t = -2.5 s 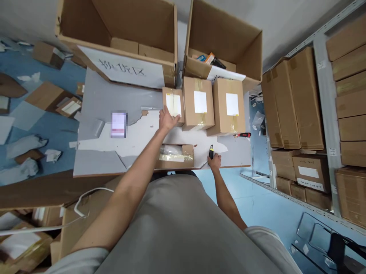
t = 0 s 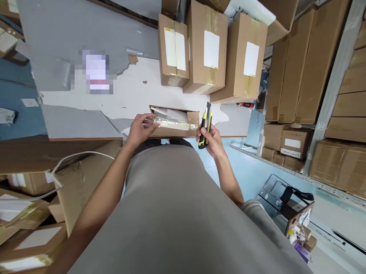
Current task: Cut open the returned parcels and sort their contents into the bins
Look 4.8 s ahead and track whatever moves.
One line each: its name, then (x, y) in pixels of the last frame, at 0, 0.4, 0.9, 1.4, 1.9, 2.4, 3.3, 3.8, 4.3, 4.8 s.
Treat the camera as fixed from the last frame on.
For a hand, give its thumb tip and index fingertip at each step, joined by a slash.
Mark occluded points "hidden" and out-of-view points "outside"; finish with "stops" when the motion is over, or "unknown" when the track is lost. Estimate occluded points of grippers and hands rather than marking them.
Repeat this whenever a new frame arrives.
small taped cardboard parcel with plastic-wrapped contents: (174, 123) (170, 121) (162, 124) (165, 120) (165, 121) (165, 121) (164, 121) (170, 119) (176, 118) (180, 118)
yellow and black utility knife: (205, 126) (207, 121) (198, 121) (199, 124) (195, 122) (196, 122) (203, 125) (211, 121) (206, 118) (203, 118)
left hand: (158, 124)/(155, 117) (157, 120)/(153, 114) (150, 121)/(144, 115) (185, 131)/(186, 123) (182, 136)/(185, 123) (182, 137)/(185, 121) (182, 136)/(183, 123) (188, 133)/(184, 119) (181, 136)/(177, 114) (179, 134)/(169, 120)
right hand: (200, 126)/(197, 129) (203, 121)/(203, 125) (194, 123)/(194, 125) (201, 126)/(197, 122) (201, 125)/(196, 121) (202, 124)/(196, 121) (210, 125)/(206, 126) (212, 123)/(208, 125) (207, 121)/(202, 118) (201, 124)/(200, 114)

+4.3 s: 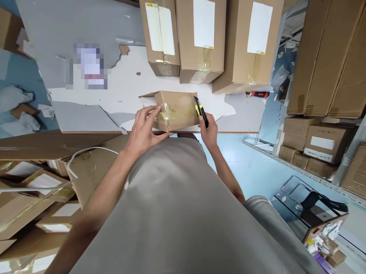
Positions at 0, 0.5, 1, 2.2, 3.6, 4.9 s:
yellow and black utility knife: (201, 111) (192, 112) (166, 131) (159, 124) (170, 122) (199, 100)
left hand: (169, 132)/(162, 107) (166, 130)/(157, 114) (167, 130)/(160, 113) (170, 133)/(159, 117) (170, 132)/(158, 116) (155, 108)/(161, 110)
right hand: (201, 115)/(197, 112) (189, 119)/(191, 107) (167, 138)/(169, 124) (163, 135)/(164, 122) (170, 127)/(169, 116) (198, 107)/(199, 95)

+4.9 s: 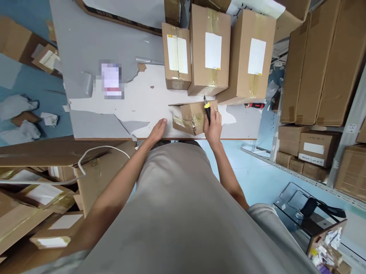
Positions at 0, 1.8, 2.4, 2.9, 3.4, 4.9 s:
small taped cardboard parcel with plastic-wrapped contents: (190, 117) (196, 111) (195, 109) (195, 110) (174, 115) (162, 120)
yellow and black utility knife: (207, 110) hidden (213, 121) (214, 121) (211, 116) (186, 117)
left hand: (167, 117)/(171, 118) (209, 128)/(208, 118) (210, 127)/(214, 112) (211, 128)/(213, 113) (161, 128)/(159, 112) (168, 126)/(173, 125)

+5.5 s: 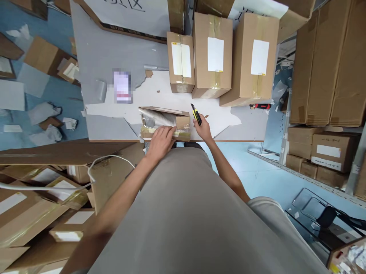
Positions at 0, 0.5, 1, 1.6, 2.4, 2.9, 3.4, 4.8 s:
small taped cardboard parcel with plastic-wrapped contents: (165, 124) (173, 119) (175, 118) (170, 119) (170, 118) (166, 124) (178, 118) (176, 114)
yellow and black utility knife: (196, 115) (205, 122) (201, 119) (194, 122) (193, 124) (195, 119) hidden (204, 125)
left hand: (174, 138)/(177, 128) (184, 114)/(180, 118) (158, 113)/(154, 117) (186, 116)/(186, 109) (185, 117)/(188, 109) (179, 130)/(179, 117) (203, 136)/(207, 124) (167, 109)/(161, 112)
right hand: (194, 118)/(193, 115) (202, 122)/(202, 125) (198, 122)/(196, 119) (194, 126)/(194, 116) (189, 132)/(193, 122) (193, 111)/(192, 115) unknown

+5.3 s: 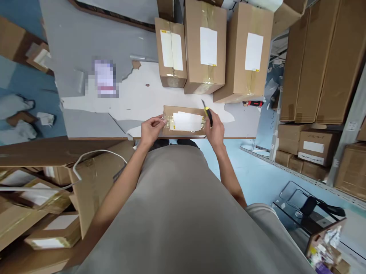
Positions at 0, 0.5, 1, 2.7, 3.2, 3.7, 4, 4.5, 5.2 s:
small taped cardboard parcel with plastic-wrapped contents: (183, 122) (184, 118) (184, 120) (173, 107) (173, 111) (171, 114) (173, 113) (180, 115) (193, 116)
yellow and black utility knife: (208, 114) (180, 122) (174, 121) (201, 119) (199, 120) (200, 121) (203, 120) (213, 125) (217, 124)
left hand: (168, 119)/(162, 123) (167, 117)/(164, 121) (166, 118)/(162, 122) (162, 118)/(157, 114) (153, 101)/(156, 92) (151, 108)/(154, 95) (158, 107)/(160, 93) (203, 138)/(204, 108) (218, 130)/(214, 115)
right hand: (207, 116)/(204, 108) (182, 125)/(179, 118) (181, 123)/(177, 122) (196, 119)/(198, 121) (192, 120)/(194, 121) (190, 116)/(193, 116) (195, 112)/(197, 113) (212, 117)/(210, 120) (217, 122)/(215, 117)

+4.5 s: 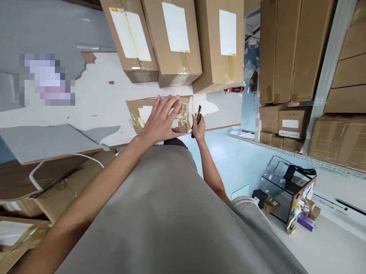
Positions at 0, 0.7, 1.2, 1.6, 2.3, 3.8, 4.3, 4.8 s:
small taped cardboard parcel with plastic-wrapped contents: (159, 115) (175, 113) (175, 114) (174, 115) (166, 113) (128, 102) (134, 115) (140, 118)
yellow and black utility knife: (198, 119) (204, 117) (197, 111) (199, 118) (209, 113) (201, 118) stops
left hand: (189, 136)/(185, 103) (204, 124)/(197, 109) (203, 121)/(194, 106) (201, 123)/(194, 107) (189, 126)/(185, 105) (89, 107)/(83, 99) (117, 112)/(109, 107) (128, 131)/(104, 114)
right hand: (195, 111)/(194, 114) (202, 116)/(199, 110) (195, 113)/(194, 107) (199, 121)/(196, 117) (208, 117)/(208, 111) (150, 119)/(151, 99) (152, 127)/(149, 129) (156, 117)/(148, 111)

